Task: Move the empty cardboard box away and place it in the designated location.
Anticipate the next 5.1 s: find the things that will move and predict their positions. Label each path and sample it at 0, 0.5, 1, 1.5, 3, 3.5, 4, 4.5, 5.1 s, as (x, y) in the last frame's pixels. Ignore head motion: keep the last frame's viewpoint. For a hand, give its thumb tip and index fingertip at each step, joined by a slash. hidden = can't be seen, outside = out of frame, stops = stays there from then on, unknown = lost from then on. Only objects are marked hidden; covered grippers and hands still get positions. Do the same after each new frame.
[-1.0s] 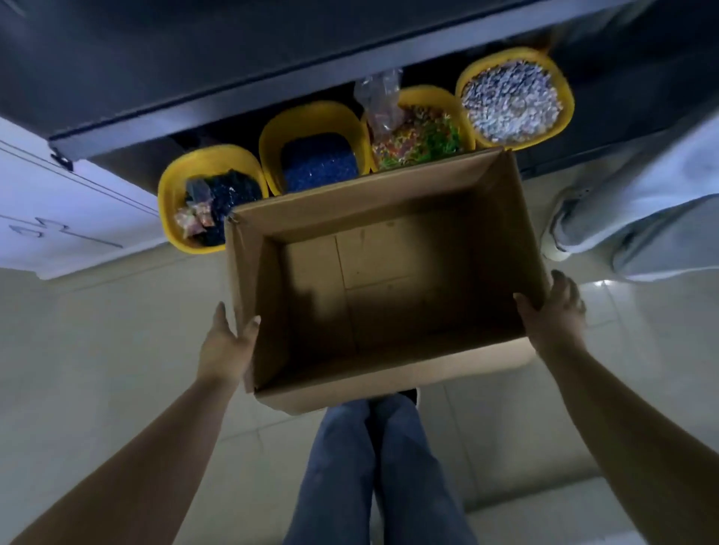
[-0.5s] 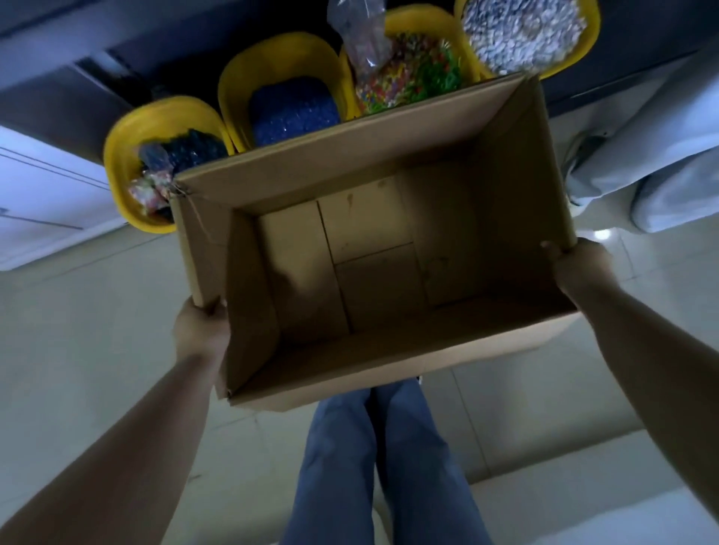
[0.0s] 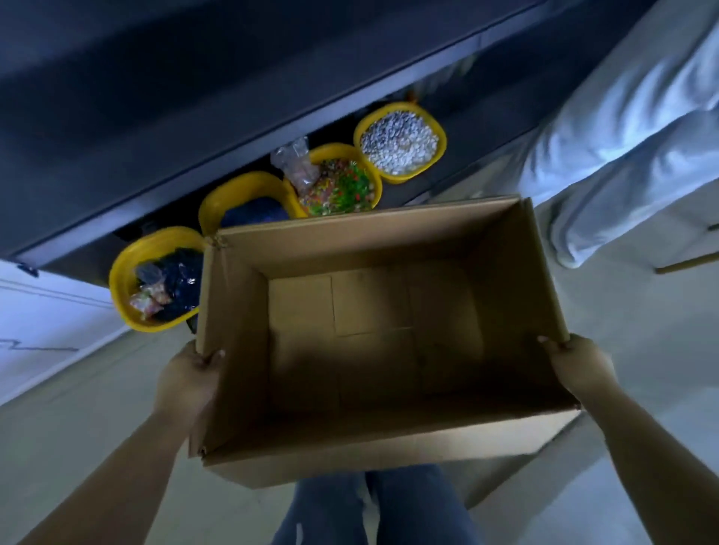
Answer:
empty open cardboard box: (380, 337) (502, 386) outside outside outside outside outside outside outside
left hand: (221, 347)/(213, 352) (310, 265)/(293, 254) (612, 195)/(577, 168) outside outside outside outside outside outside
right hand: (541, 331)/(550, 351) outside outside unknown

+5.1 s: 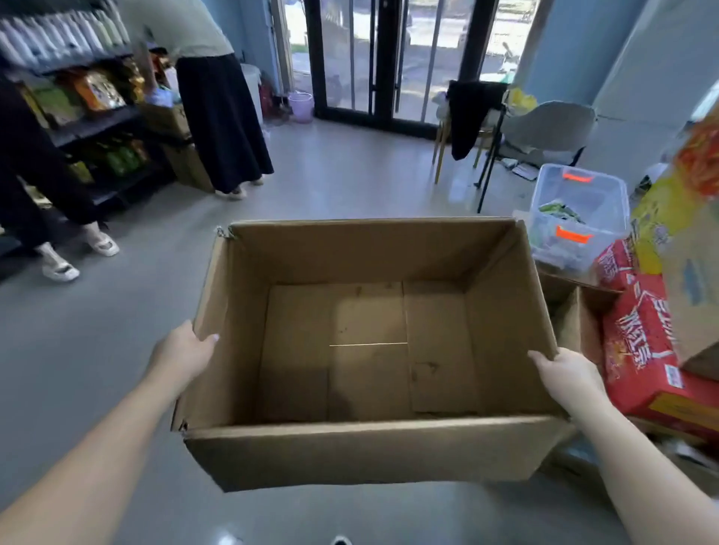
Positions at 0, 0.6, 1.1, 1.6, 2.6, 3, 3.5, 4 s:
empty open cardboard box: (374, 351) (418, 262) (469, 274) (481, 294) (508, 338) (513, 345) (512, 347) (513, 338)
left hand: (214, 330)/(185, 325) (332, 212)/(320, 211) (413, 216)/(406, 215) (464, 235)/(460, 237) (516, 284)/(514, 283) (520, 291)/(520, 290) (514, 292)/(515, 289) (513, 285)/(519, 280)
right hand: (533, 345)/(541, 360) (524, 304)/(530, 323) (560, 340)/(567, 366) (491, 379)/(475, 393) (487, 409)/(469, 413) (486, 410)/(469, 412) (482, 403)/(468, 407) (484, 393)/(479, 411)

